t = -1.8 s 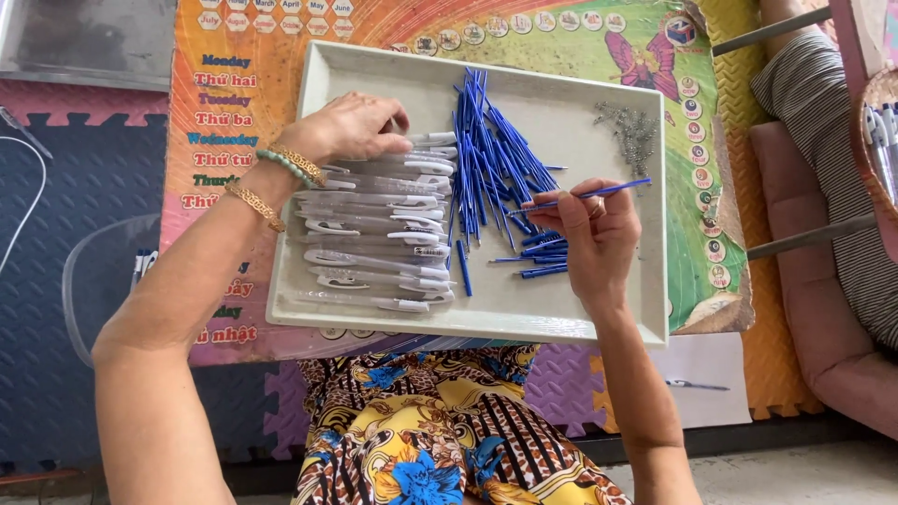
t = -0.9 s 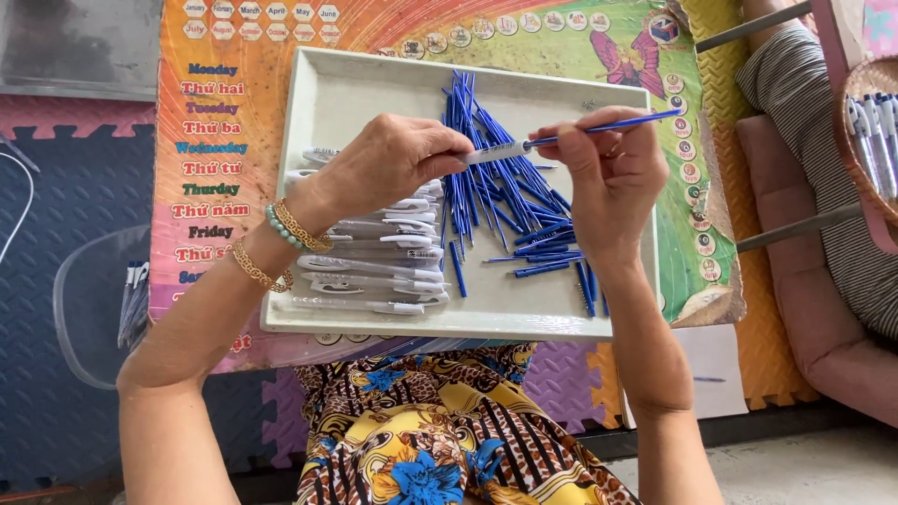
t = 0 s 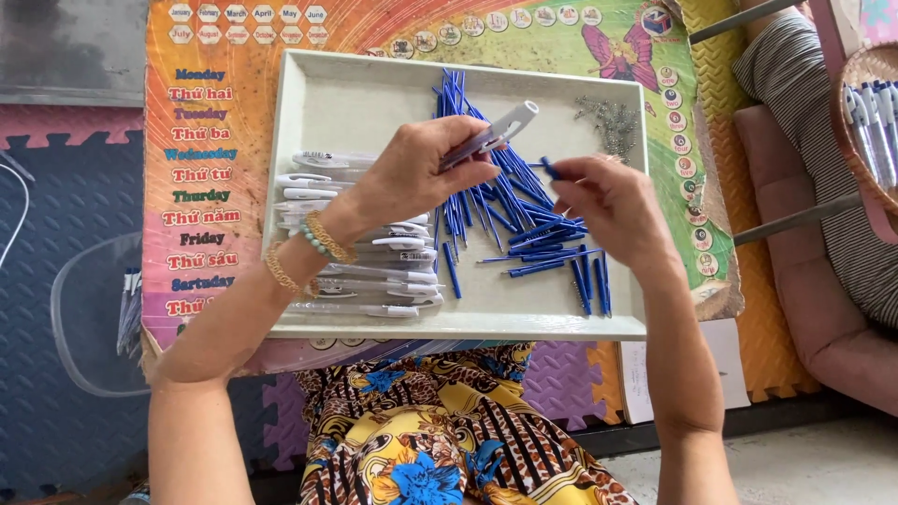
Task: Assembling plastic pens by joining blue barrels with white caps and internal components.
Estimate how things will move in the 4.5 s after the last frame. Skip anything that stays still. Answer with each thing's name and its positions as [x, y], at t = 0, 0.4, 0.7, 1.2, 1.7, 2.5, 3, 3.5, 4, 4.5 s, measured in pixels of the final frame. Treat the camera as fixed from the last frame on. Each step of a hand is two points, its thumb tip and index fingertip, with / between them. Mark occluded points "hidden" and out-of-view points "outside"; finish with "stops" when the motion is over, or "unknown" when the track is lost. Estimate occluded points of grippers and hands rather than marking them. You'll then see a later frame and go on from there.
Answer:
clear pen barrel with white clip: [484, 142] [494, 155] [502, 157] [510, 161] [514, 159] [513, 157] [514, 140] [459, 139] [70, 234] hidden
short blue pen plunger: [550, 170] [508, 196] [539, 176] [618, 126] [610, 132] [590, 133] [572, 117] [505, 121] hidden hidden
left hand: [492, 165]/[500, 150] [506, 177]/[499, 186] [510, 179]/[513, 177] [514, 179]/[540, 146] [516, 184]/[542, 148] [512, 173]/[539, 142] [510, 158]/[535, 140] [452, 152]/[475, 140] [82, 254]/[67, 234] [115, 285]/[88, 269]
right hand: [562, 186]/[552, 168] [524, 214]/[511, 198] [526, 203]/[525, 161] [646, 120]/[635, 106] [619, 133]/[616, 110] [586, 135]/[604, 104] [585, 139]/[585, 99] [591, 131]/[599, 100] [521, 206]/[527, 201] [601, 145]/[606, 134]

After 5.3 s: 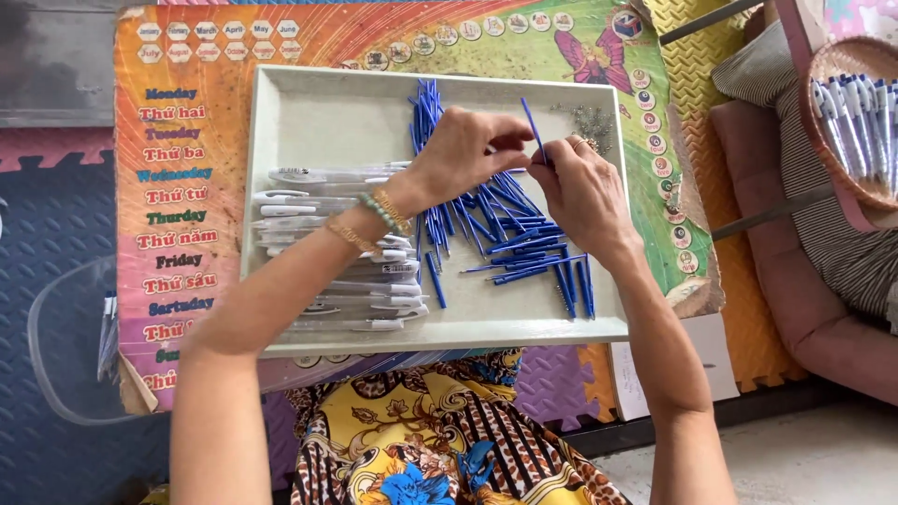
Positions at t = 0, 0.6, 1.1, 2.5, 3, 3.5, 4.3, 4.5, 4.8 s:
thin blue ink refill: [536, 135] [543, 139] [549, 141] [571, 120] [575, 116] [556, 130] [565, 130] [558, 126] [533, 133]
clear pen barrel with white clip: [337, 175] [337, 175] [337, 175] [337, 175] [337, 175] [366, 167] [411, 155] [421, 160] [436, 157]
left hand: [530, 158]/[532, 141] [522, 167]/[537, 151] [533, 139]/[535, 129] [488, 147]/[496, 129] [500, 157]/[508, 135] [376, 160]/[376, 156] [427, 157]/[436, 142] [439, 161]/[448, 146] [446, 162]/[457, 142]
right hand: [533, 168]/[538, 162] [539, 168]/[544, 164] [543, 178]/[549, 177] [557, 130]/[563, 125] [543, 127]/[560, 115] [535, 134]/[545, 128] [539, 132]/[549, 120] [526, 133]/[537, 122] [495, 153]/[496, 104]

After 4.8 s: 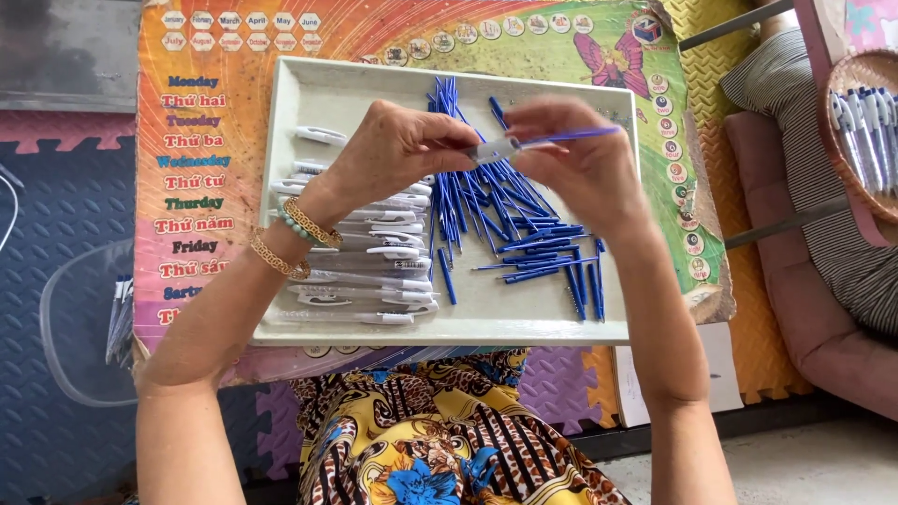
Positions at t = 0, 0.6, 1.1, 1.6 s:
clear pen barrel with white clip: [463, 157] [452, 137] [458, 139] [459, 149]
short blue pen plunger: [500, 115] [507, 122] [535, 126] [545, 124]
left hand: [469, 163]/[481, 143] [461, 166]/[473, 127] [463, 161]/[479, 126] [466, 169]/[483, 138]
right hand: [519, 155]/[523, 108] [510, 130]/[513, 120] [560, 119]/[560, 106] [573, 117]/[577, 117]

